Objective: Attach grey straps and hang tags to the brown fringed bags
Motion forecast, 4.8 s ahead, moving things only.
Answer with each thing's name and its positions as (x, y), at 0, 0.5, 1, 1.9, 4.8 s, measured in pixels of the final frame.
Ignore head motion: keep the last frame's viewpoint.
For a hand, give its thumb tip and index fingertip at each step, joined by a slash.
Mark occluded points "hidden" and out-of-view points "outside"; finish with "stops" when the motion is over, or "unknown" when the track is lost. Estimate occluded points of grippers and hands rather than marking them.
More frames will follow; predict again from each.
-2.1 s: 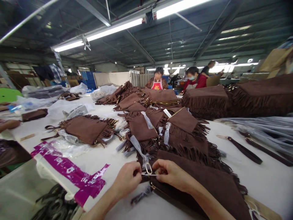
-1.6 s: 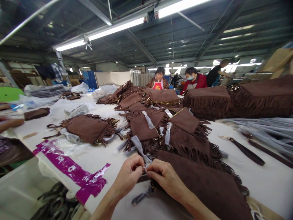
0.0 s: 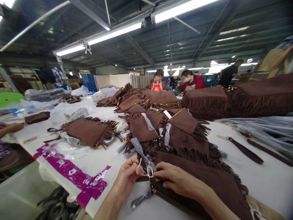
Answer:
brown fringed bag: (201, 182) (201, 182) (201, 182) (201, 182) (87, 128)
brown paper hang tag with white string: hidden hidden (157, 172) (153, 173) (75, 133)
left hand: (138, 163)/(137, 163) (154, 174)/(148, 151) (140, 168)/(144, 166) (145, 166)/(145, 167) (111, 128)/(114, 128)
right hand: (166, 184)/(156, 185) (157, 171)/(153, 173) (163, 170)/(160, 171) (154, 170)/(154, 174) unknown

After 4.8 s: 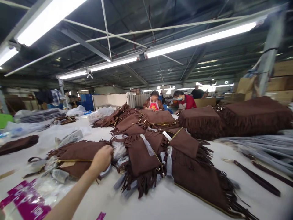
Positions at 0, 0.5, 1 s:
brown fringed bag: (143, 155) (144, 154) (162, 219)
left hand: (109, 156)/(112, 156) (136, 160)/(141, 160) (134, 200)/(128, 203)

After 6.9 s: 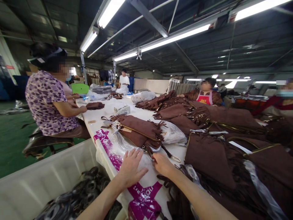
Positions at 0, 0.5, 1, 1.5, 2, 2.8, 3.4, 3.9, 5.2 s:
coiled grey plastic-wrapped strap: (211, 213) (211, 213) (211, 213) (211, 213) (208, 217) (213, 217) outside (200, 205) (270, 218)
left hand: (145, 170)/(145, 153) (136, 159)/(142, 149) (142, 161)/(143, 153) (141, 158)/(144, 157) (143, 163)/(148, 154) (211, 213)/(220, 202) (240, 207)/outside (182, 182)/(186, 179) outside/(286, 184)
right hand: (156, 163)/(151, 161) (155, 159)/(150, 160) (148, 160)/(144, 159) (192, 167)/(190, 172) (191, 182)/(188, 186) outside outside/(247, 218) (261, 212)/outside outside

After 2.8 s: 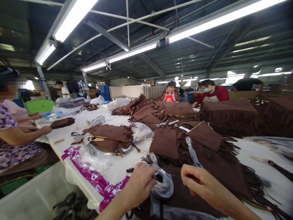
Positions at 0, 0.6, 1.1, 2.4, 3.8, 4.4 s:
coiled grey plastic-wrapped strap: (162, 183) (163, 184) (159, 181) (181, 167) (184, 164) (241, 206)
left hand: (153, 180)/(159, 170) (164, 167)/(166, 176) (142, 168)/(146, 164) (178, 137)/(176, 144) unknown
right hand: (183, 178)/(187, 186) (173, 171)/(165, 171) (175, 165)/(175, 173) (201, 152)/(195, 159) (186, 159)/(183, 151) (227, 152)/(220, 155)

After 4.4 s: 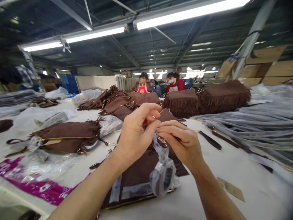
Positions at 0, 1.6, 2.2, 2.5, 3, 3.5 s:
brown fringed bag: (140, 174) (143, 175) (143, 175) (136, 174) (133, 172) (129, 174)
coiled grey plastic-wrapped strap: (163, 174) hidden (179, 218) stops
right hand: (161, 133)/(155, 138) (162, 194)/(164, 204) (164, 177)/(168, 187) (163, 177)/(166, 186) (163, 177)/(164, 185) (160, 167)/(163, 174)

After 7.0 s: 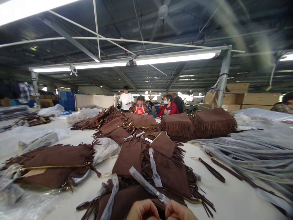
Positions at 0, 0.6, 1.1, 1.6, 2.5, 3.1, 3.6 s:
brown fringed bag: (130, 203) (130, 203) (130, 203) (130, 203) (130, 203) (130, 203) (135, 218)

